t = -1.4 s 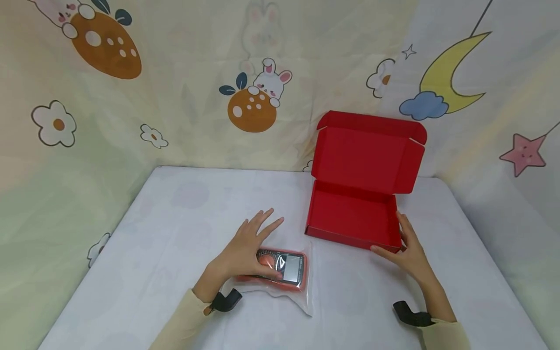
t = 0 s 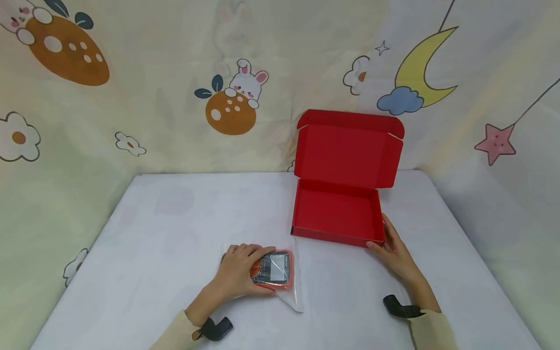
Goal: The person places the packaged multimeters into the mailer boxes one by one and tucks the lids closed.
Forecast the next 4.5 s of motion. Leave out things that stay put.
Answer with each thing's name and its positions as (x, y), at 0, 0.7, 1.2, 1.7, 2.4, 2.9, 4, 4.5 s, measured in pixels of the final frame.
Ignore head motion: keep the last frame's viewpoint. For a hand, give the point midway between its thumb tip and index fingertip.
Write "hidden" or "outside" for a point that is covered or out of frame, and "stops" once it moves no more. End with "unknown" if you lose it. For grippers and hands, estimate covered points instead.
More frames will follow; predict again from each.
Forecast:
bagged orange multimeter: (256, 268) (259, 261) (267, 243) (277, 226) (289, 210) (296, 202) (320, 205) (334, 207)
left hand: (277, 272) (278, 262) (288, 242) (295, 225) (305, 209) (314, 203) (337, 213) (352, 213)

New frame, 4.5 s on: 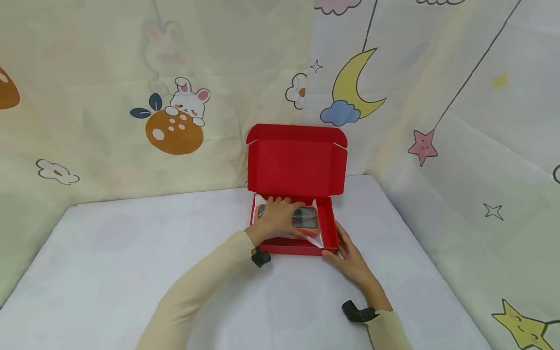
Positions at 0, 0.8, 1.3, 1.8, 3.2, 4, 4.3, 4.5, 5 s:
left hand: (306, 222) (309, 224) (308, 223) (301, 211) (252, 176) (254, 189) (255, 194) (255, 196) (254, 200)
right hand: (331, 237) (331, 238) (331, 237) (333, 236) (347, 180) (341, 187) (340, 191) (341, 194) (342, 199)

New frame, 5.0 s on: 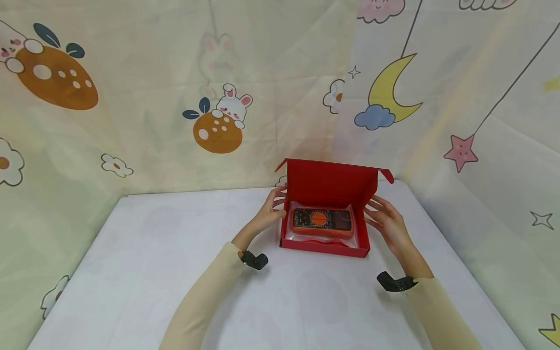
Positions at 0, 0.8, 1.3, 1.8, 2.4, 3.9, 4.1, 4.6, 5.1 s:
left hand: (287, 199) (282, 192) (285, 175) (286, 181) (284, 196) (281, 231) (281, 235) (281, 244) (284, 252)
right hand: (375, 201) (388, 202) (391, 184) (389, 194) (387, 209) (381, 245) (380, 250) (376, 260) (374, 257)

